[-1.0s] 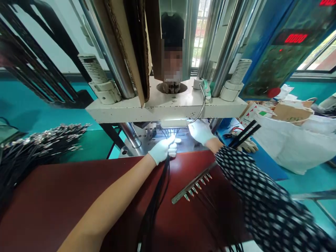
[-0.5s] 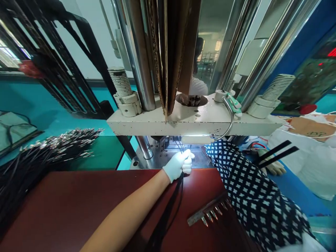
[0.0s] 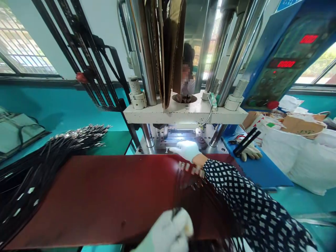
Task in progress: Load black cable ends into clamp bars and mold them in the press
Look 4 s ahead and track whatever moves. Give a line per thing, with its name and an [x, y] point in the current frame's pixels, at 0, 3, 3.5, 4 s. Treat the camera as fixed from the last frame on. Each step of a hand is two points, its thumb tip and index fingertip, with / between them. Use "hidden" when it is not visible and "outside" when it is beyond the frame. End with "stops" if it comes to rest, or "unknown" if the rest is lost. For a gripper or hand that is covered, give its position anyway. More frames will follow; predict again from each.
black cable bundle with molded ends: [186, 200] [111, 165] stops
metal clamp bar loaded with cables: [199, 180] [199, 180] [199, 180] [204, 174]
left hand: [177, 197]/[178, 214] [165, 158]/[166, 156] [166, 162]/[164, 157] [201, 179]/[198, 174]

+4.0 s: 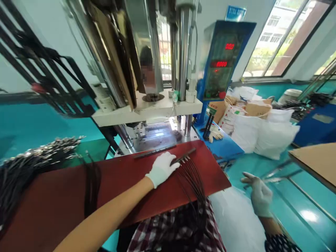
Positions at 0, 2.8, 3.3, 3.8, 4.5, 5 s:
metal clamp bar loaded with cables: [180, 158] [161, 133] [161, 134] [160, 133] [162, 133] [158, 133]

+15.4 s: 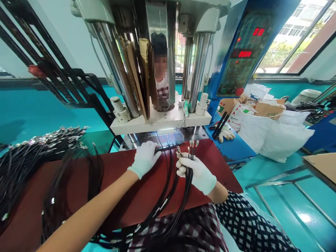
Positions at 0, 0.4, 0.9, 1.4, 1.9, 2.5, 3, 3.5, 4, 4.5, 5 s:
slotted metal clamp bar: [162, 149] [147, 157] [163, 163] [164, 160] [164, 158] [160, 158] [163, 157] [160, 158] [163, 162] [167, 158] [163, 161]
black cable bundle with metal terminals: [187, 185] [185, 192] [172, 195] [172, 199] [172, 197] [174, 194] [169, 197] [171, 194] [170, 196] [168, 197] [170, 194]
left hand: [162, 152]/[160, 149] [143, 163]/[140, 164] [165, 155]/[167, 169] unknown
right hand: [180, 158]/[180, 158] [174, 169]/[177, 171] [159, 178]/[162, 186] [162, 178]/[166, 183] [163, 175]/[169, 178] [168, 164]/[166, 172] [159, 174]/[164, 182] [171, 177]/[169, 176] [166, 174]/[166, 178] [166, 174]/[167, 179] [171, 168]/[171, 167]

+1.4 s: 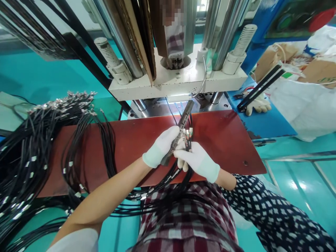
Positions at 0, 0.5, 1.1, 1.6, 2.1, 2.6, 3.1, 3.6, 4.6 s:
black cable bundle with metal terminals: [185, 175] [186, 173] [188, 171] [182, 172] [184, 169] [183, 171] [180, 171] [183, 169] [179, 169]
right hand: [174, 153]/[179, 158] [175, 150]/[181, 153] [181, 139]/[179, 146] [171, 147]/[177, 156] [184, 152]/[182, 150] [178, 148]/[179, 152] [178, 148]/[180, 153] [185, 143]/[184, 141] [178, 144]/[182, 156]

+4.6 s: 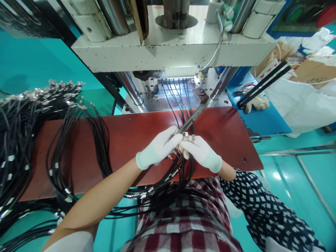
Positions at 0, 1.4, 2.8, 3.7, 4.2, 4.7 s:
slotted metal clamp bar: [181, 131] [179, 134] [179, 136] [176, 128] [120, 151] [171, 127]
black cable bundle with metal terminals: [181, 168] [182, 167] [183, 166] [178, 187] outside [180, 172]
left hand: [183, 135]/[176, 143] [180, 134]/[177, 143] [181, 136]/[176, 144] [177, 127]/[172, 137] unknown
right hand: [180, 142]/[184, 154] [184, 137]/[189, 145] [190, 134]/[193, 139] unknown

